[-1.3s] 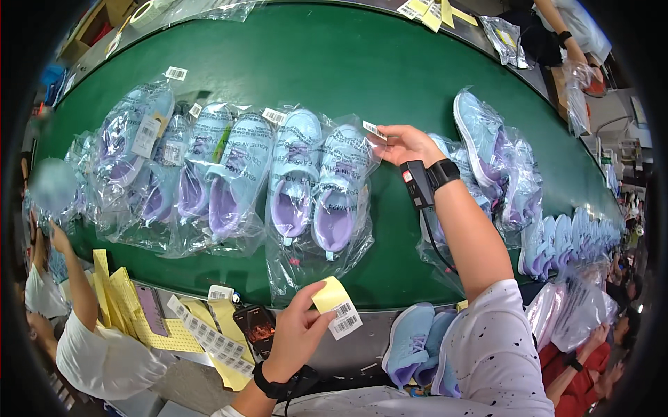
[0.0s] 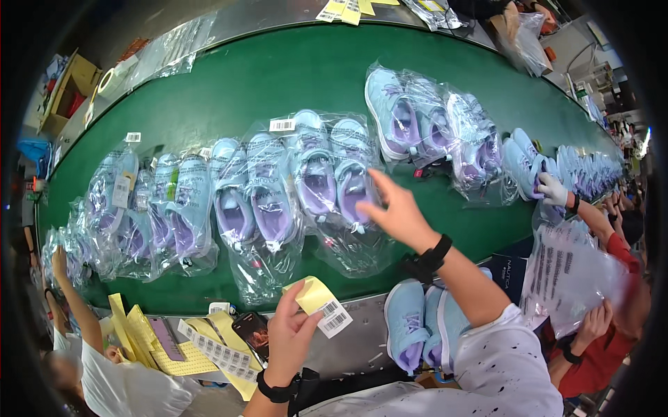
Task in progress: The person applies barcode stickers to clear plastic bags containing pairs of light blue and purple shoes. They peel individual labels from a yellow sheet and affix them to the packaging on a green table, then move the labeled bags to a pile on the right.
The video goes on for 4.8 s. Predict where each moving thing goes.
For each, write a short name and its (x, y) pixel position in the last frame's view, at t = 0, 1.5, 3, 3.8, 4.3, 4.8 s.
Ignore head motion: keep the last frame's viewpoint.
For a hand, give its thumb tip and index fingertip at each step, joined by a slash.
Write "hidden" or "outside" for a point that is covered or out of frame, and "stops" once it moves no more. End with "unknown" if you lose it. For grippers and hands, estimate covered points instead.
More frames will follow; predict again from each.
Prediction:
yellow barcode label sheet: (322, 304) (344, 279) (344, 270) (382, 271) (408, 253) (411, 249)
bagged pair of blue shoes: (334, 177) (335, 180) (329, 182) (306, 185) stops
white barcode sticker: (329, 310) (350, 277) (383, 129) hidden hidden hidden
white barcode sticker: (335, 323) (352, 290) (352, 280) (388, 279) (415, 257) (418, 253)
left hand: (319, 316)/(304, 285) (340, 276)/(340, 262) (346, 284)/(328, 255) (384, 287)/(373, 260) (407, 262)/(405, 246) (410, 258)/(408, 242)
right hand: (365, 198)/(375, 167) (363, 268)/(360, 261) (392, 128)/(393, 126) (454, 163)/(458, 154) (425, 252)/(424, 241) (430, 257)/(432, 247)

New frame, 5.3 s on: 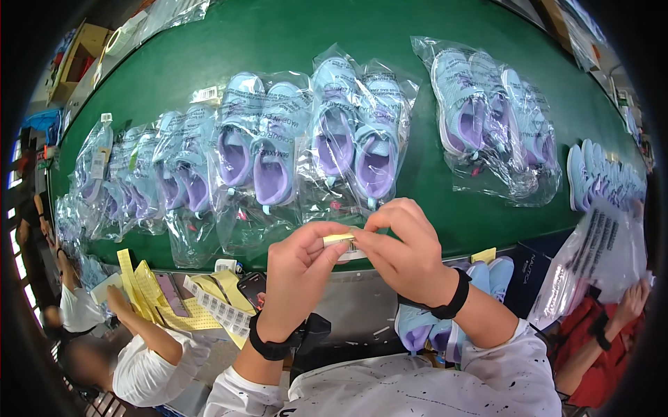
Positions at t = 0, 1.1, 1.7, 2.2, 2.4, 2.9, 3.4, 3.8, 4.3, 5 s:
yellow barcode label sheet: (340, 244) (353, 219) (366, 230) (358, 285) (313, 375) hidden hidden hidden hidden hidden
yellow barcode label strip: hidden hidden hidden hidden hidden (254, 306) (261, 367) (345, 350) (379, 325) (361, 305)
bagged pair of blue shoes: (355, 130) (355, 130) (355, 130) (355, 128) (357, 122) (290, 138) stops
white barcode sticker: (351, 251) (384, 210) (405, 78) hidden hidden hidden hidden hidden (343, 80) (343, 80)
left hand: (341, 245)/(343, 229) (353, 240)/(347, 208) (367, 249)/(359, 218) (365, 311)/(358, 288) (311, 365)/(311, 365) (283, 349)/(284, 347) (257, 362)/(249, 352) (338, 353)/(339, 337) (372, 316)/(374, 301) (351, 294)/(345, 265)
right hand: (366, 243)/(362, 232) (393, 213)/(400, 210) (408, 77)/(407, 79) (393, 68)/(409, 52) (418, 71)/(411, 57) (237, 287)/(228, 284) (257, 351)/(256, 345) (357, 347)/(352, 338) (396, 307)/(392, 301) (369, 283)/(367, 275)

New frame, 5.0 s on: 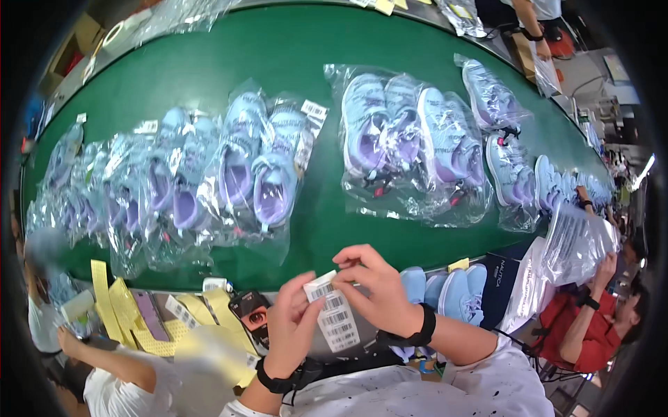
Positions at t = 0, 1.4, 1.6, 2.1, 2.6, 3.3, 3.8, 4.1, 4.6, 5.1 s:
yellow barcode label strip: (334, 313) (367, 258) (364, 253) (366, 253) (371, 253) (392, 268) (418, 255) (410, 248) (427, 244) (435, 232)
bagged pair of blue shoes: (381, 125) (381, 125) (381, 125) (357, 124) (351, 130) stops
bagged pair of blue shoes: (451, 141) (451, 141) (451, 141) (451, 141) (451, 141) (434, 143) stops
white barcode sticker: (319, 290) (365, 48) (400, 60) (382, 74) stops
white barcode sticker: hidden hidden hidden hidden hidden (392, 262) (406, 249) (415, 240) (429, 225) (431, 220)
left hand: (322, 305)/(316, 279) (359, 256)/(360, 244) (360, 254)/(362, 244) (360, 252)/(362, 242) (366, 251)/(366, 242) (381, 261)/(374, 237) (399, 233)/(399, 222) (402, 231)/(399, 220) (418, 233)/(412, 215) (423, 232)/(413, 206)
right hand: (340, 291)/(339, 283) (344, 109)/(348, 75) (394, 69)/(397, 67) (376, 79)/(374, 79) (365, 88)/(369, 88) (445, 169)/(458, 142) (427, 234)/(427, 221) (432, 232)/(434, 225) (441, 224)/(442, 215) (443, 221)/(447, 218)

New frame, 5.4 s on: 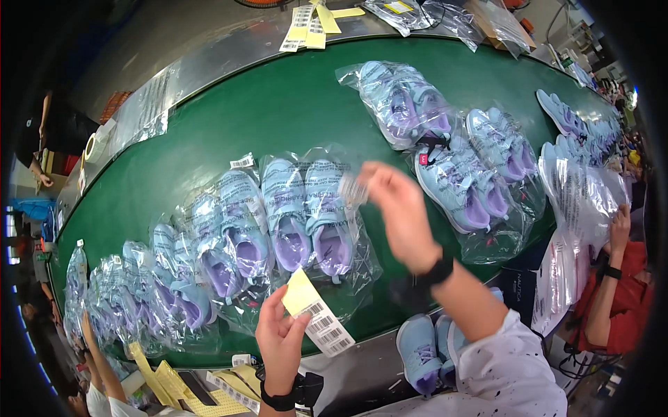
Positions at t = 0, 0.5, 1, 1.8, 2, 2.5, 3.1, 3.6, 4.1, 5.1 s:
yellow barcode label strip: (317, 314) (340, 315) (352, 323) (371, 340) (376, 339) (387, 322) (408, 294) (411, 282) (396, 290) (414, 287)
bagged pair of blue shoes: (403, 102) (403, 102) (403, 102) (375, 144) (394, 182) (382, 183) (371, 188) (393, 176) stops
white barcode sticker: (353, 189) (352, 149) (349, 152) hidden hidden hidden hidden hidden hidden hidden
white barcode sticker: (314, 310) (343, 309) (357, 321) (379, 342) (383, 336) (399, 318) (424, 282) (424, 267) (452, 197) (443, 117)
white barcode sticker: hidden hidden hidden hidden hidden hidden hidden hidden (396, 288) (415, 286)
left hand: (309, 315)/(289, 287) (332, 317)/(314, 289) (344, 327)/(325, 299) (365, 343)/(344, 316) (370, 338)/(350, 311) (377, 326)/(370, 307) (404, 300)/(397, 279) (399, 284)/(395, 267) (395, 296)/(374, 269) (410, 292)/(392, 268)
right hand: (373, 188)/(371, 193) (357, 146)/(357, 147) (411, 208)/(404, 185) (391, 185)/(391, 192) (381, 288)/(376, 290) (404, 194)/(408, 166) (412, 126)/(415, 110) (421, 260)/(416, 253) (443, 200)/(444, 199) (426, 122)/(431, 111)

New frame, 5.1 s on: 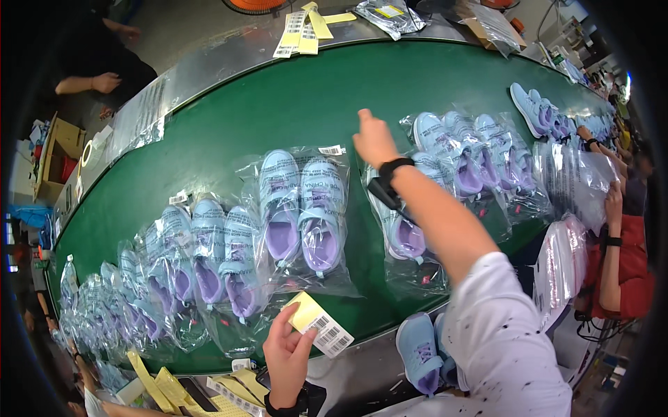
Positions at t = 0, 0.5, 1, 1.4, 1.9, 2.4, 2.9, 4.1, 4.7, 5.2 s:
yellow barcode label strip: (318, 325) (347, 331) (379, 326) (381, 305) (394, 299) (387, 288) (384, 285) (435, 279) (438, 274) (450, 242)
bagged pair of blue shoes: (405, 211) (382, 197) (358, 188) (375, 190) (375, 190) (375, 190) (355, 192) (362, 190) stops
white barcode sticker: (319, 324) (349, 330) (384, 321) (381, 299) (392, 291) (398, 291) (403, 133) (421, 133) stops
white barcode sticker: hidden hidden hidden hidden hidden hidden (393, 289) hidden hidden (452, 248)
white barcode sticker: hidden hidden hidden hidden hidden hidden (399, 301) (430, 286) (435, 282) (449, 259)
left hand: (313, 330)/(295, 304) (338, 336)/(331, 318) (373, 329)/(365, 309) (374, 309)/(365, 289) (386, 301)/(381, 284) (382, 301)/(365, 273) (385, 296)/(368, 270) (417, 279)/(412, 265) (424, 275)/(419, 262) (440, 264)/(425, 239)
right hand: (357, 138)/(363, 125) (400, 237)/(407, 198) (400, 136)/(402, 145) (416, 188)/(412, 181) (406, 281)/(406, 274) (414, 261)/(418, 257) (411, 128)/(411, 132) (445, 253)/(440, 241) (444, 263)/(448, 257) (467, 233)/(468, 229)

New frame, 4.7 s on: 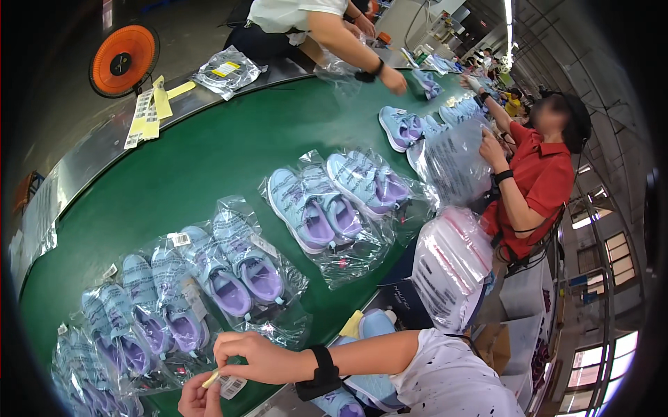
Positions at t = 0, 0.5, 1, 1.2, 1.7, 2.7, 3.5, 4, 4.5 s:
yellow barcode label strip: (227, 382) (228, 350) (212, 327) (219, 337) (234, 341) (260, 343) (271, 335) (277, 341) (295, 327)
bagged pair of blue shoes: (315, 206) (315, 206) (315, 206) (315, 206) (315, 206) (315, 206) (315, 206) (315, 206) (291, 228)
white barcode sticker: hidden (227, 358) (213, 309) (240, 174) (235, 202) stops
white barcode sticker: (232, 387) (243, 360) (221, 330) (227, 341) (242, 344) (265, 347) (271, 340) (304, 163) (295, 173)
left hand: (214, 384)/(207, 372) (233, 368)/(212, 347) (216, 346)/(199, 327) (222, 355)/(204, 334) (238, 358)/(218, 337) (253, 353)/(245, 339) (274, 344)/(267, 331) (264, 340)/(270, 333) (288, 329)/(285, 320)
right hand: (224, 374)/(229, 366) (231, 343)/(233, 338) (229, 282)/(231, 278) (253, 170)/(252, 172) (240, 192)/(243, 192) (286, 272)/(276, 253) (285, 329)/(283, 324) (308, 159)/(310, 160) (299, 169)/(297, 163)

